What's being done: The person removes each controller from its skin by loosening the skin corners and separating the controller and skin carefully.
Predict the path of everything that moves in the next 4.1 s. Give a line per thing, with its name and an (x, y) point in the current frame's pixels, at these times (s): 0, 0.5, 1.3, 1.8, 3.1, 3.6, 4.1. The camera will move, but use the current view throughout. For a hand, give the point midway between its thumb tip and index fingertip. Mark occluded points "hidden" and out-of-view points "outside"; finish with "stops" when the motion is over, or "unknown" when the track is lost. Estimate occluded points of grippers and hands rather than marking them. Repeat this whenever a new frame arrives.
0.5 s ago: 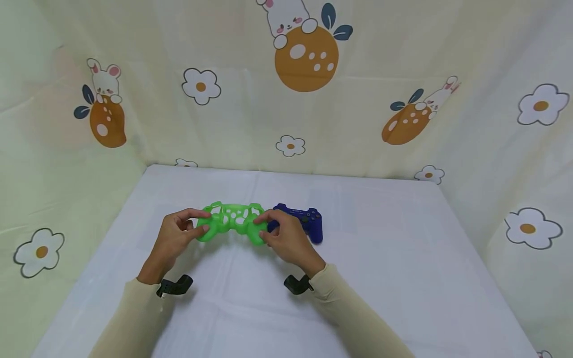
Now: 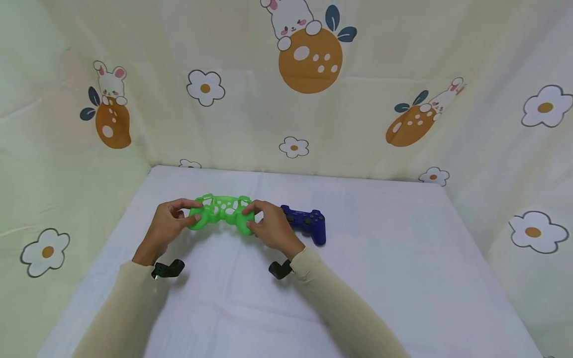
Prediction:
left hand: (215, 211) (212, 209) (209, 213) (208, 214) (234, 199) (261, 198) (275, 199)
right hand: (255, 218) (249, 218) (246, 223) (246, 224) (250, 210) (277, 203) (301, 197)

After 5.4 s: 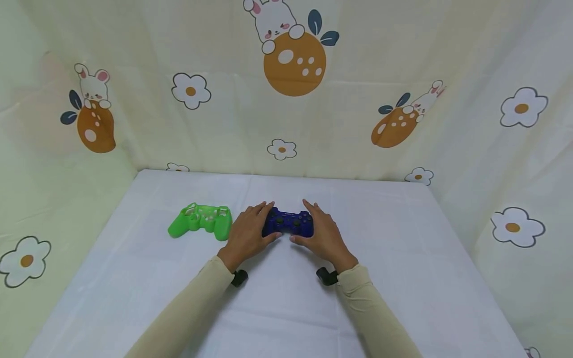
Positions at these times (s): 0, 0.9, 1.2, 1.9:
dark blue game controller: (289, 222) (294, 223) (300, 224) (305, 225)
left hand: (287, 217) (290, 220) (295, 222) (301, 222)
right hand: (307, 218) (312, 221) (317, 223) (323, 223)

